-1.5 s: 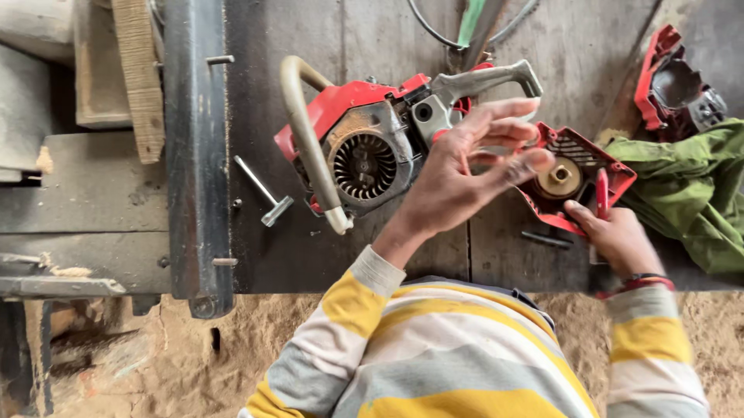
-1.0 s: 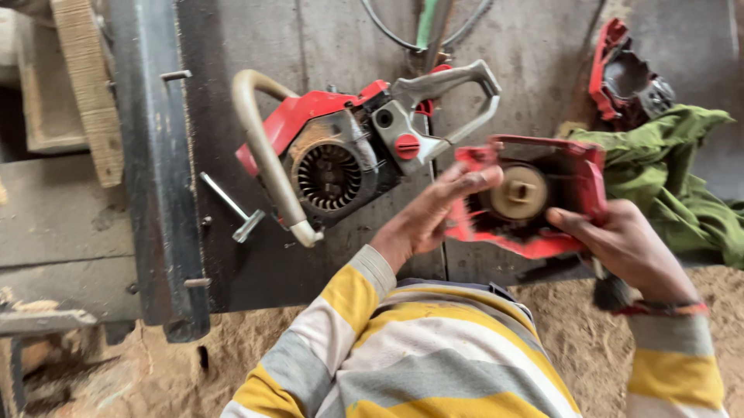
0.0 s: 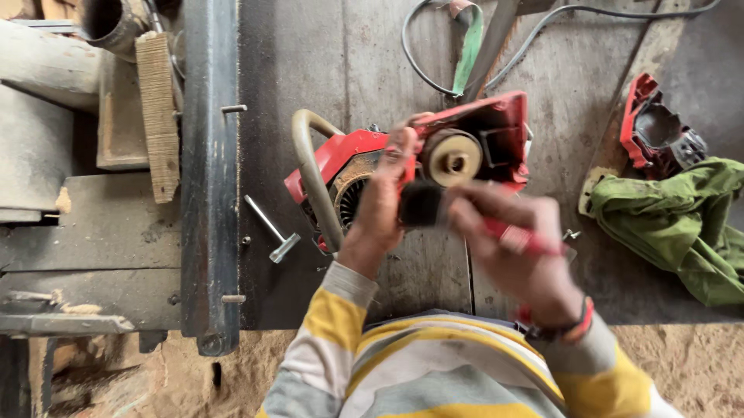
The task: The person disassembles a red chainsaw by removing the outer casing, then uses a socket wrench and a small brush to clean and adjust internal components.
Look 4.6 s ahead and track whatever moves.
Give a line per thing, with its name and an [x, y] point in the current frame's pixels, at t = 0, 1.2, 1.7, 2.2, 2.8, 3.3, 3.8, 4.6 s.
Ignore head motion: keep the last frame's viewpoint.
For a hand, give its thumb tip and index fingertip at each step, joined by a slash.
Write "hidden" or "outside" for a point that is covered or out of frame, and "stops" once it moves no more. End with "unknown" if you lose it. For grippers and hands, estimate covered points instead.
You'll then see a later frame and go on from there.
red recoil starter cover: [463, 151] [329, 133] [180, 191] [220, 180] [282, 179] [367, 188] [486, 223] [492, 230]
small red-handled paintbrush: [471, 218] [500, 237] [491, 243] [491, 243] [491, 243] hidden hidden hidden
metal T-shaped socket wrench: [270, 226] [270, 226] [272, 232] [274, 237] [277, 229] [365, 221] [487, 268] [498, 272]
left hand: [401, 134]/[428, 119] [230, 154]/[265, 120] [82, 232]/[128, 186] [125, 212]/[169, 176] [182, 175]/[240, 156] [278, 163]/[331, 152] [413, 185]/[437, 171] [429, 194]/[464, 198]
right hand: [461, 208]/[458, 182] [494, 237]/[509, 258] [290, 249]/[278, 234] [269, 251]/[278, 243] [281, 239]/[266, 219] [358, 226]/[357, 212] [488, 263]/[492, 262] [498, 276]/[499, 280]

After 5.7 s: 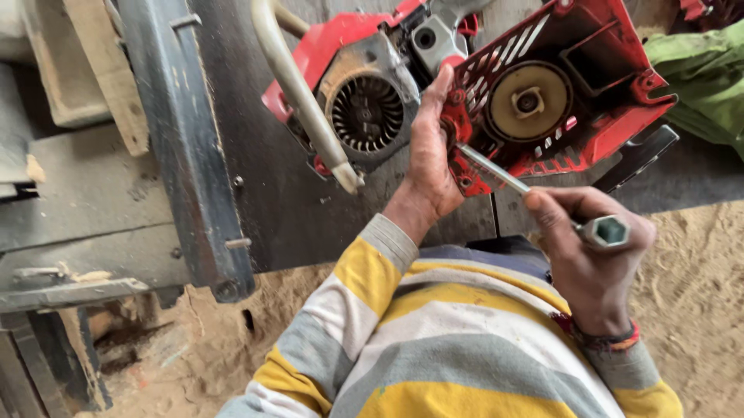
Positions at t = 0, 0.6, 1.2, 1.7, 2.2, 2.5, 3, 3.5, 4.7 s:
red recoil starter cover: [544, 99] [557, 84] [557, 81] [556, 72] [568, 75] [556, 69] [561, 73] [541, 63] [551, 69]
metal T-shaped socket wrench: [529, 193] [541, 194] [534, 192] [539, 186] [533, 182] [531, 191] [546, 181] [546, 186] [550, 181]
left hand: [441, 72]/[488, 68] [442, 69]/[491, 55] [442, 63]/[489, 51] [436, 64]/[487, 40] [459, 57]/[498, 40] [439, 51]/[482, 36] [445, 56]/[487, 38] [424, 67]/[478, 39] [437, 76]/[468, 57]
right hand: [542, 190]/[543, 188] [548, 199]/[546, 190] [540, 200]/[540, 193] [545, 194]/[540, 182] [541, 191]/[549, 173] [540, 203]/[545, 188] [557, 191]/[558, 179] [555, 189]/[546, 174] [561, 183]/[558, 168]

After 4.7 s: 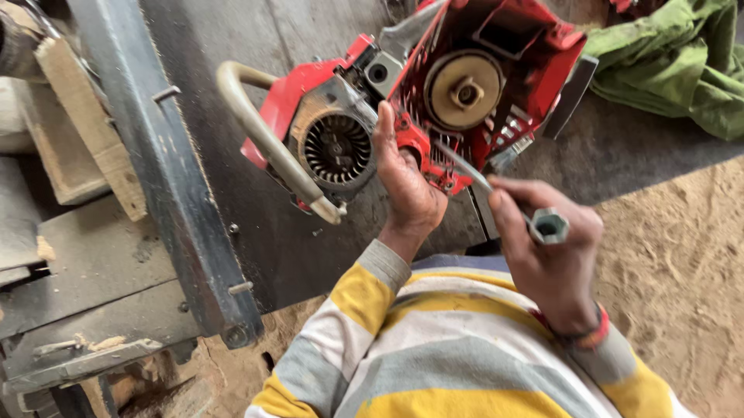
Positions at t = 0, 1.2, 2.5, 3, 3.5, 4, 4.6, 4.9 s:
metal T-shaped socket wrench: [491, 189] [495, 184] [477, 183] [487, 176] [496, 178] [507, 172] [505, 180] [500, 185]
left hand: [377, 112]/[405, 90] [383, 114]/[407, 88] [390, 109]/[420, 83] [393, 108]/[417, 85] [391, 104]/[425, 79] [395, 110]/[412, 80] [395, 111]/[419, 79] [377, 104]/[412, 77]
right hand: [499, 190]/[495, 176] [502, 190]/[501, 176] [488, 218]/[482, 197] [488, 199]/[486, 189] [503, 185]/[495, 178] [512, 171]/[500, 163] [511, 176]/[492, 175] [508, 189]/[490, 181]

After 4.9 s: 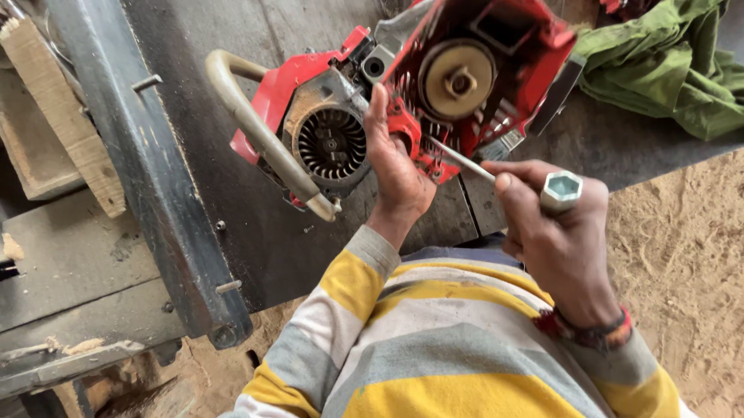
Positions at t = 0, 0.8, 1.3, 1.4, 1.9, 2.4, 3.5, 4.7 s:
red recoil starter cover: [470, 79] [464, 92] [470, 129] [466, 129] [466, 129] [481, 100] [499, 70] [381, 82]
metal T-shaped socket wrench: [494, 179] [477, 175] [487, 156] [482, 155] [468, 180] [488, 175] [507, 130] [455, 156]
left hand: [371, 97]/[406, 72] [377, 93]/[406, 67] [428, 74]/[451, 83] [427, 75]/[446, 81] [421, 79]/[446, 86] [403, 85]/[420, 66] [384, 101]/[430, 71] [337, 115]/[358, 82]
right hand: [502, 182]/[485, 175] [479, 185]/[477, 169] [502, 165]/[496, 152] [497, 172]/[490, 159] [495, 213]/[465, 170] [497, 180]/[492, 173] [536, 124]/[514, 111] [475, 196]/[461, 154]

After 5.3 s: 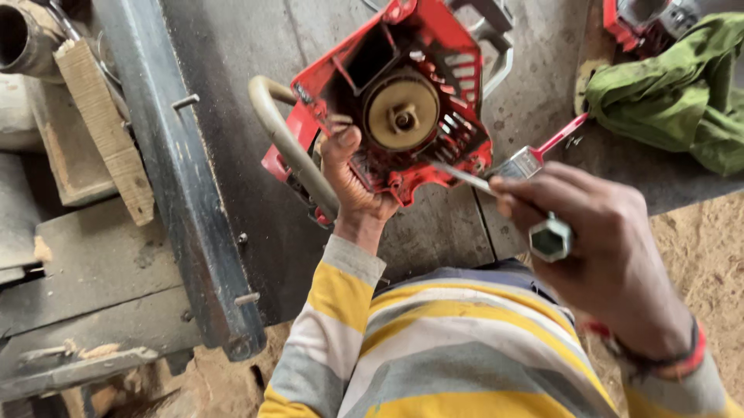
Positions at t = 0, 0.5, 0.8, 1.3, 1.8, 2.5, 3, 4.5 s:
red recoil starter cover: [398, 104] [385, 103] [392, 101] [405, 106] [400, 109] [403, 102] [416, 107] [391, 98]
metal T-shaped socket wrench: [491, 188] [456, 178] [492, 161] [461, 182] [475, 177] [509, 157] [493, 160] [501, 150]
left hand: [352, 132]/[367, 101] [344, 134]/[375, 92] [340, 107]/[366, 93] [364, 99]/[389, 93] [366, 95]/[383, 90] [376, 125]/[383, 115] [404, 140]/[384, 82] [381, 130]/[360, 77]
right hand: [507, 204]/[499, 183] [461, 194]/[457, 168] [502, 157]/[498, 143] [473, 209]/[474, 194] [482, 189]/[485, 186] [515, 150]/[505, 142] [499, 157]/[494, 149] [504, 162]/[503, 162]

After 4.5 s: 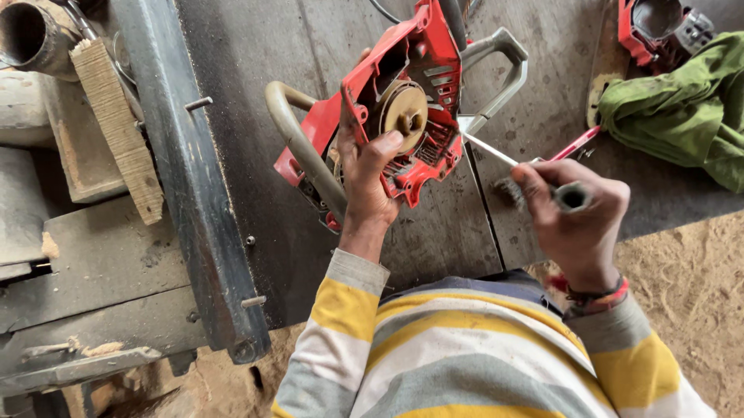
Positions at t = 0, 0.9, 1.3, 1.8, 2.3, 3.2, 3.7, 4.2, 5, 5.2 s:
red recoil starter cover: [405, 107] [403, 108] [395, 109] [393, 109] [403, 106] [412, 112] [401, 114] [420, 126] [413, 127] [408, 122]
metal T-shaped socket wrench: [514, 164] [521, 160] [525, 165] [521, 176] [499, 197] [500, 165] [503, 165] [503, 159] [510, 155] [511, 174]
left hand: [393, 140]/[373, 85] [388, 136]/[370, 85] [369, 128]/[372, 117] [365, 127]/[382, 109] [384, 131]/[379, 87] [397, 131]/[391, 90] [381, 135]/[388, 99] [383, 132]/[399, 113] [356, 138]/[384, 109] [351, 135]/[372, 117]
right hand: [516, 176]/[515, 176] [523, 167]/[524, 171] [536, 163]/[538, 169] [533, 169]/[531, 178] [512, 196]/[511, 200] [506, 163]/[511, 171] [511, 164]/[521, 170] [507, 159]/[509, 159] [510, 159]/[518, 164] [519, 175]/[522, 186]

